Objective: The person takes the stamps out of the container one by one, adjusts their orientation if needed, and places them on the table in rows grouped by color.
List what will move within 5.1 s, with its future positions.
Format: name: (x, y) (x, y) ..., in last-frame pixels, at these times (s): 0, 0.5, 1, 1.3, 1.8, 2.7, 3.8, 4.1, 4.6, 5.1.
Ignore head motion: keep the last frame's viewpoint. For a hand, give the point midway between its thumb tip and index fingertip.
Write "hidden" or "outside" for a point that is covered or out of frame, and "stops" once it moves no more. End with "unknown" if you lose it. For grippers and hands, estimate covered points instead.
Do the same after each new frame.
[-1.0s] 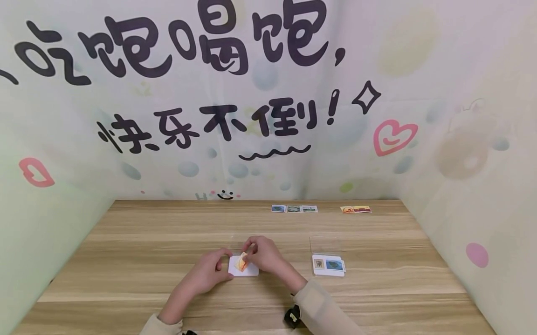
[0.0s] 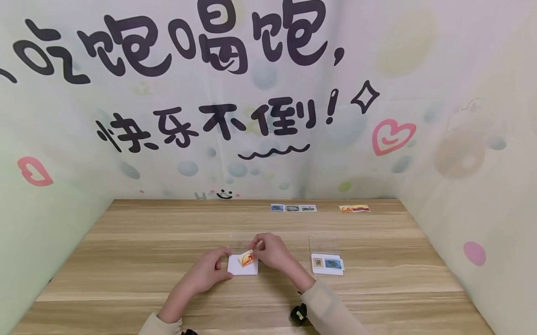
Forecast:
orange and red stamp: (246, 258) (248, 256) (251, 253) (253, 250) (258, 246) (266, 241) (274, 234) (277, 232) (281, 230) (286, 228)
right hand: (251, 253) (252, 251) (255, 248) (258, 246) (262, 242) (269, 237) (279, 230) (281, 229) (285, 226) (290, 224)

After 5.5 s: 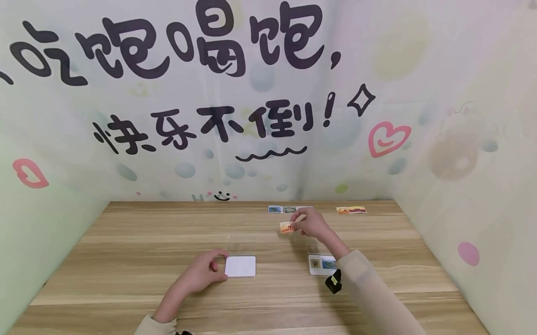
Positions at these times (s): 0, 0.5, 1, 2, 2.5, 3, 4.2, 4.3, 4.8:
orange and red stamp: (287, 227) (292, 225) (296, 223) (304, 221) (308, 219) (312, 218) (319, 215) (320, 215) (324, 214)
right hand: (291, 224) (296, 222) (300, 221) (308, 217) (312, 216) (315, 216) (324, 212) stops

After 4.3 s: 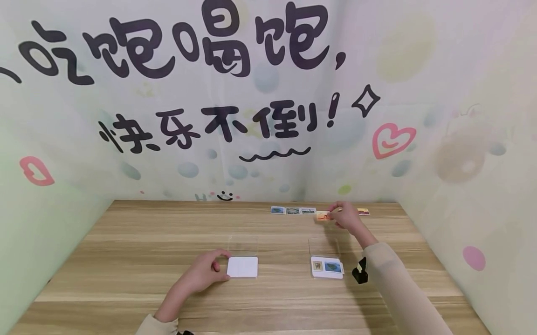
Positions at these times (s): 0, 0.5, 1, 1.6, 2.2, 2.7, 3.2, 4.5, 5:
orange and red stamp: (323, 216) (327, 215) (328, 214) (332, 212) stops
right hand: (327, 213) (331, 213) (332, 212) (335, 210) (337, 211) stops

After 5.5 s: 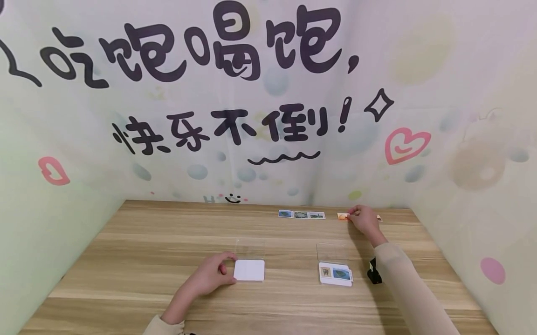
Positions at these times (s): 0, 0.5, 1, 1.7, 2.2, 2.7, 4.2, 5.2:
left hand: (238, 271) (237, 271) (237, 270) (255, 262) (267, 261) (280, 263) (308, 269) (318, 272)
right hand: (348, 216) (347, 215) (347, 214) (348, 216) (351, 221) (351, 228) (353, 249) (350, 263)

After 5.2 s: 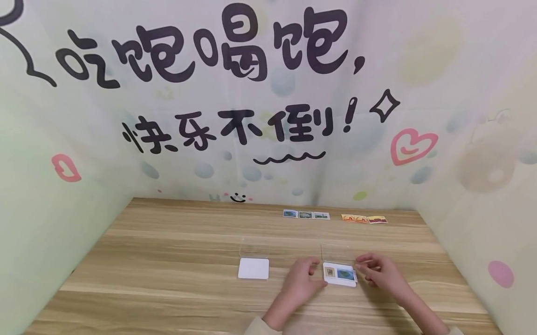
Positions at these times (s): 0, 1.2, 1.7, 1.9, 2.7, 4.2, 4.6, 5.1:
blue stamp with white border: (346, 274) (345, 274) (345, 274) (345, 275) (346, 275) (348, 265) (349, 262) (346, 258)
right hand: (355, 263) (352, 273) (352, 275) (352, 274) (354, 271) (356, 261) (356, 258) (354, 254)

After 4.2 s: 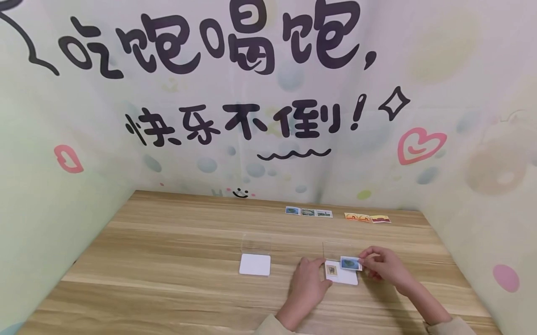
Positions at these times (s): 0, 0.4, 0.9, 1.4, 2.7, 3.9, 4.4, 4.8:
blue stamp with white border: (351, 264) (351, 261) (349, 257) (347, 251) (335, 238) (327, 229) (323, 226) (321, 223)
right hand: (359, 261) (359, 258) (357, 254) (355, 248) (342, 235) (335, 226) (330, 223) (327, 220)

